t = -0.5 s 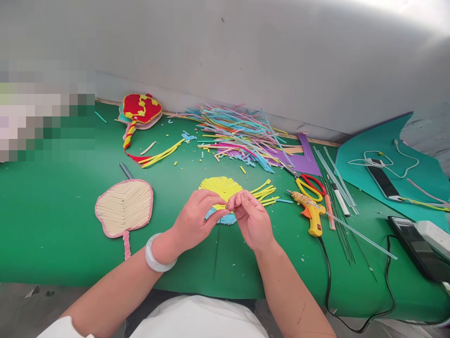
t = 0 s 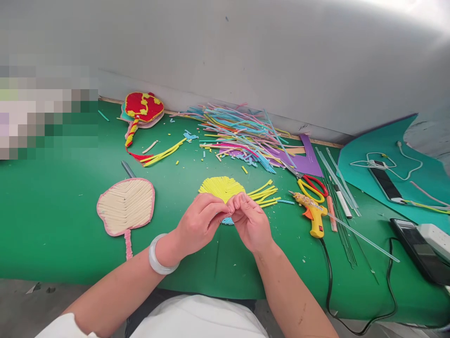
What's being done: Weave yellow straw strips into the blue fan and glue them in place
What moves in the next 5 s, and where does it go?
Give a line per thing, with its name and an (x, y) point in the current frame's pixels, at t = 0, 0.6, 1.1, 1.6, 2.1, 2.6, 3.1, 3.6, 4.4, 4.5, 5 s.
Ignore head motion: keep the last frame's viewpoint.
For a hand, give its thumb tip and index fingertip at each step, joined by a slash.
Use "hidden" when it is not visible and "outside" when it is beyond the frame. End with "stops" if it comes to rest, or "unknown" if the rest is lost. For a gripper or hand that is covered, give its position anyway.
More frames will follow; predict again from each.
left hand: (225, 212)/(231, 212) (226, 212)/(234, 211) (228, 215)/(234, 213) (230, 216)/(235, 213) (229, 216)/(236, 214) (228, 214)/(236, 213) (228, 215)/(235, 214) (229, 217)/(236, 214) (209, 193)/(209, 197) (205, 189)/(208, 183) (197, 183)/(195, 160)
right hand: (241, 195)/(238, 209) (240, 195)/(239, 208) (237, 198)/(237, 210) (237, 197)/(237, 210) (237, 197)/(237, 211) (236, 197)/(236, 211) (236, 197)/(236, 212) (238, 196)/(237, 210) (244, 197)/(244, 191) (239, 203)/(236, 201) (234, 212)/(233, 213)

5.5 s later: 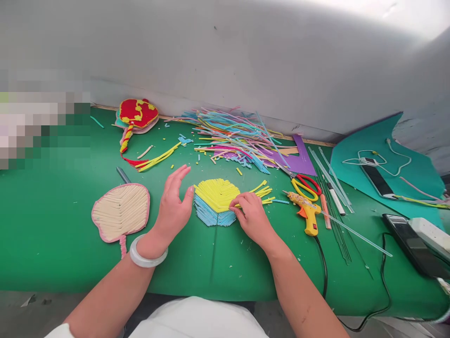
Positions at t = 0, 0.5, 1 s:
left hand: (192, 186)/(191, 169) (207, 196)/(209, 194) (197, 205)/(205, 192)
right hand: (232, 206)/(230, 208) (241, 198)/(232, 195) (302, 219)/(311, 222)

